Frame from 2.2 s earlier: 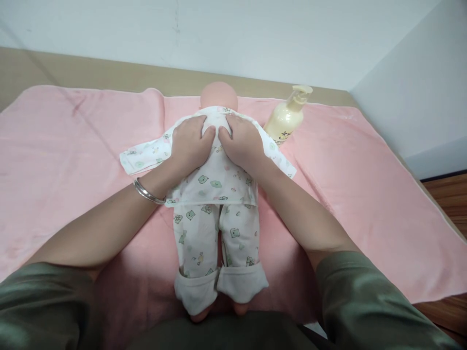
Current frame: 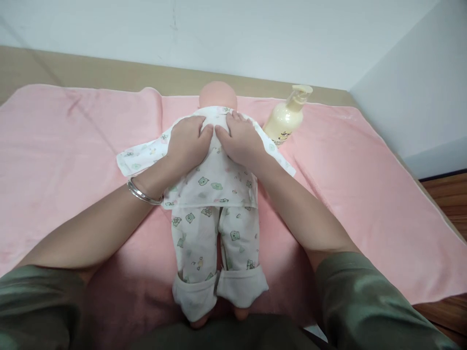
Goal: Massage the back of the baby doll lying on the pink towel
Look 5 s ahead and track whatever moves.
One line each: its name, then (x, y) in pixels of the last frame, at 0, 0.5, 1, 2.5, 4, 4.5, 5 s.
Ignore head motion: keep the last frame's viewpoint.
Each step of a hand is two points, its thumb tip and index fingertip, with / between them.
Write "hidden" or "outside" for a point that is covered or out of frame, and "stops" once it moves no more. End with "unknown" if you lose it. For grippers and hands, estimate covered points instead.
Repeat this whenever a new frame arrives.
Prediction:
right hand: (216, 126)/(222, 115) (217, 124)/(220, 127) (219, 119)/(225, 114) (222, 118)/(218, 95) (390, 29)/outside (292, 56)/(301, 17) (279, 75)/(267, 97)

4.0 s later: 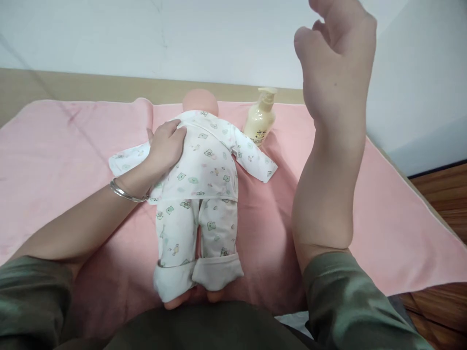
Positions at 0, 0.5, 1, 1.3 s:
right hand: (306, 39)/outside (246, 64)/(253, 32) (243, 80)/(238, 100) (248, 79)/(245, 97)

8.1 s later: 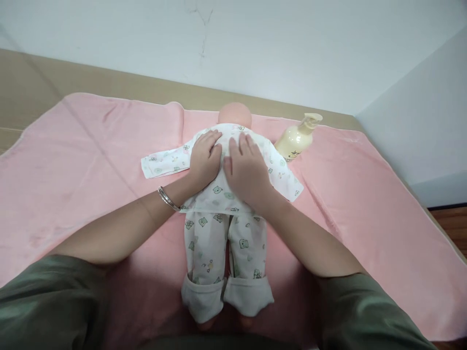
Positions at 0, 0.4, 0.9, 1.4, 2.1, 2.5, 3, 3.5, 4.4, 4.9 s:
left hand: (216, 145)/(224, 135) (216, 146)/(225, 134) (215, 145)/(224, 134) (216, 145)/(223, 134) (216, 145)/(225, 134) (228, 148)/(230, 134) (226, 140)/(228, 144) (227, 146)/(231, 135) (230, 141)/(228, 148) (226, 142)/(227, 147)
right hand: (226, 157)/(229, 138) (238, 141)/(243, 127) (224, 160)/(220, 140) (223, 163)/(224, 140) (229, 152)/(228, 133) (235, 145)/(239, 127) (228, 160)/(230, 140) (236, 153)/(241, 145) (235, 145)/(237, 142) (234, 151)/(238, 143)

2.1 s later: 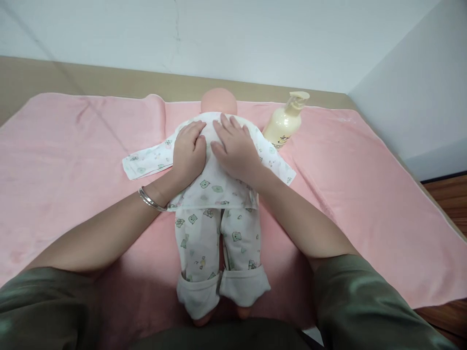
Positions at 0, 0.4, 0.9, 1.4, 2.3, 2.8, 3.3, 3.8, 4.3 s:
left hand: (200, 137)/(209, 124) (213, 139)/(215, 124) (210, 130)/(213, 134) (212, 137)/(216, 125) (213, 131)/(213, 139) (210, 132)/(213, 138) (212, 132)/(215, 130) (212, 134)/(219, 134) (217, 145)/(218, 131)
right hand: (215, 144)/(212, 123) (220, 135)/(224, 116) (214, 151)/(215, 130) (221, 143)/(227, 135) (220, 135)/(223, 132) (219, 141)/(223, 132) (224, 131)/(225, 119) (221, 143)/(222, 127) (221, 131)/(226, 116)

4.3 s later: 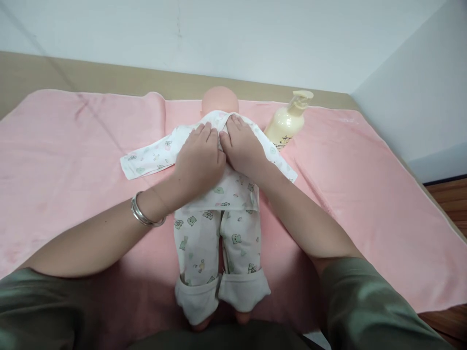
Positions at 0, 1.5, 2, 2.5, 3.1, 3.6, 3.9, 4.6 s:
left hand: (218, 145)/(218, 130) (211, 133)/(218, 131) (215, 139)/(219, 142) (212, 137)/(215, 144) (210, 130)/(213, 137) (213, 134)/(216, 129) (212, 131)/(214, 133) (209, 132)/(212, 123)
right hand: (222, 130)/(227, 115) (223, 132)/(223, 119) (221, 132)/(227, 117) (221, 135)/(224, 121) (219, 136)/(219, 140) (224, 130)/(225, 124) (219, 138)/(224, 126) (215, 150)/(220, 128)

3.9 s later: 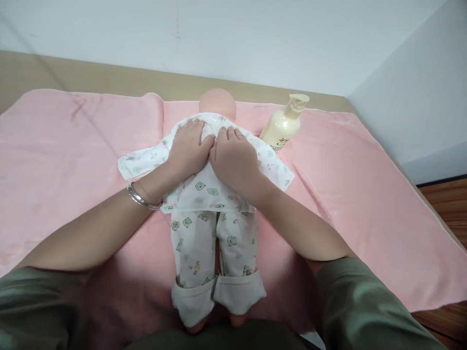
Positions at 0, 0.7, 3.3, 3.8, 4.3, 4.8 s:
left hand: (210, 133)/(211, 135) (207, 134)/(210, 125) (194, 126)/(202, 124) (246, 70)/(263, 87) (261, 63)/(261, 64) (209, 63)/(240, 77)
right hand: (216, 140)/(221, 128) (212, 152)/(217, 130) (217, 142)/(223, 158) (320, 67)/(301, 87) (272, 78)/(266, 96) (273, 87)/(269, 109)

